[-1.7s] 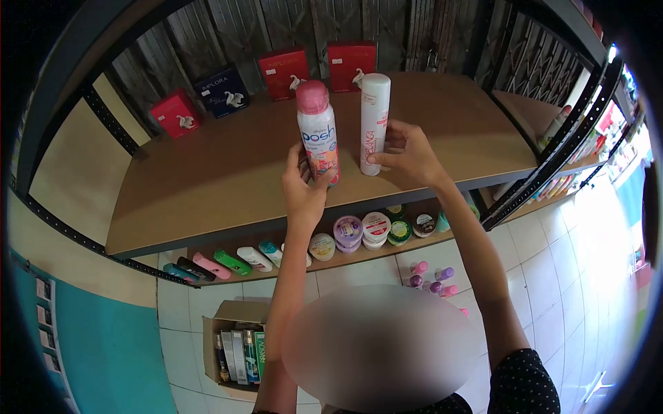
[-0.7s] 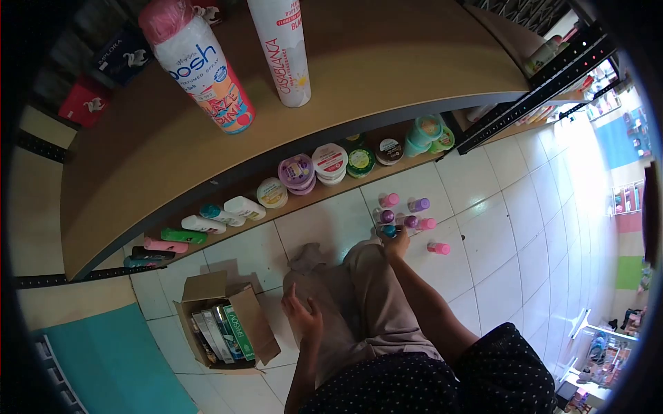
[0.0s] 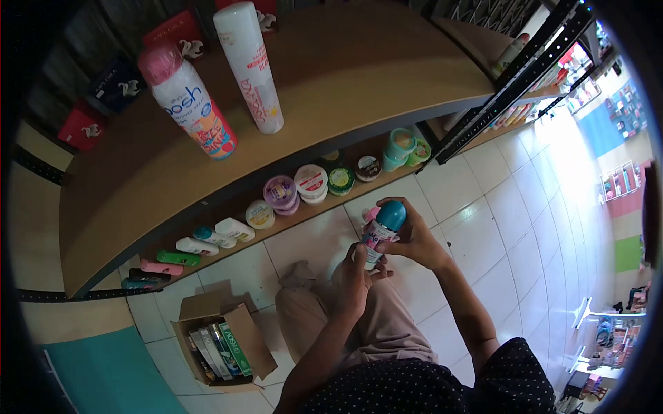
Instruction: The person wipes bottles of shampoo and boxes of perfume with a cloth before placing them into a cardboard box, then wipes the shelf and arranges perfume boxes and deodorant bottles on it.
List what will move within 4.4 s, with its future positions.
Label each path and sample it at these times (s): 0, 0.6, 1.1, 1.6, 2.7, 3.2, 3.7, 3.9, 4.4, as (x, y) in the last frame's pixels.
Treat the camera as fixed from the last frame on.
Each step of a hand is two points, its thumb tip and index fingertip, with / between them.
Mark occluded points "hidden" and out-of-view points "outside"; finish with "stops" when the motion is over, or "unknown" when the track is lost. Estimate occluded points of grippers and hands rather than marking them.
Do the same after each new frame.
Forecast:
teal-capped roll-on deodorant: (381, 233) (375, 63) (344, 191) (238, 302) (301, 171) (353, 66) stops
purple roll-on deodorant: (368, 230) (368, 230) (368, 230) (368, 230) (368, 230) (368, 230) (368, 230) (369, 231) (359, 241)
grey cloth: (298, 274) (298, 274) (298, 274) (291, 274) (355, 270) (397, 290) (405, 289) (408, 293) (395, 246)
left hand: (359, 245)/(375, 245) (351, 246)/(342, 227) (337, 249)/(302, 216) (218, 305)/(240, 295) (299, 183)/(283, 157) (368, 64)/(344, 49) (374, 235)/(368, 211) (372, 243)/(366, 223) (348, 229)/(352, 228)
right hand: (380, 245)/(381, 204) (384, 77)/(371, 35) (359, 212)/(323, 153) (289, 294)/(291, 272) (355, 284)/(356, 294) (396, 294)/(393, 303) (419, 286)/(406, 285) (429, 301)/(421, 293) (387, 272)/(389, 263)

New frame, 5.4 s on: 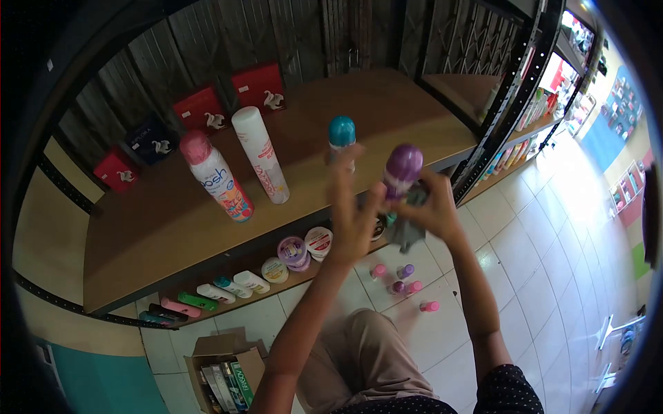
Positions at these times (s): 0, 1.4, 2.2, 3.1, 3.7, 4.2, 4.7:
purple roll-on deodorant: (400, 176) (380, 141) stops
purple roll-on deodorant: (396, 287) (396, 290) (346, 272) (385, 108) (366, 120) stops
grey cloth: (408, 223) (400, 301) (354, 291) (430, 153) (416, 156) (414, 156) (398, 276)
left hand: (385, 186)/(370, 160) (341, 322)/(320, 304) (331, 278)/(346, 266) (385, 304)/(375, 276) (377, 309)/(366, 283) (375, 307)/(364, 282) (350, 326)/(339, 309)
right hand: (390, 207)/(401, 176) (393, 296)/(394, 284) (357, 300)/(351, 276) (389, 119)/(390, 98) (378, 139)/(378, 119) (380, 132)/(382, 116) (394, 268)/(396, 259)

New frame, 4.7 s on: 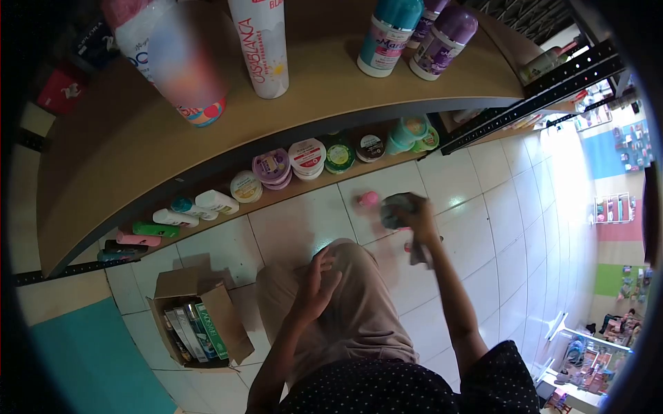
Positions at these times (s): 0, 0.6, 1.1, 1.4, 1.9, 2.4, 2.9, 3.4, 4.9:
pink roll-on deodorant: (367, 199) (333, 242) (321, 213) (341, 227) (492, 73) (468, 55) stops
pink roll-on deodorant: (417, 250) (417, 250) (417, 250) (417, 250) (417, 250) (417, 250) (417, 250) (406, 250) (510, 50)
grey cloth: (400, 215) (354, 246) (340, 232) (375, 250) (515, 141) (506, 114) (452, 229) (417, 265) (509, 103)
left hand: (342, 275)/(327, 249) (327, 250)/(321, 235) (298, 231)/(329, 215) (319, 235)/(333, 209) (399, 250)/(364, 201) (384, 254)/(352, 212) (345, 272)/(317, 239) (354, 272)/(331, 241) (418, 280)/(400, 230)
right hand: (398, 206)/(400, 194) (353, 245)/(350, 229) (341, 268)/(333, 245) (376, 256)/(373, 238) (505, 94)/(514, 77) (481, 73)/(482, 49) (463, 209)/(466, 211) (409, 251)/(413, 246) (506, 64)/(510, 51)

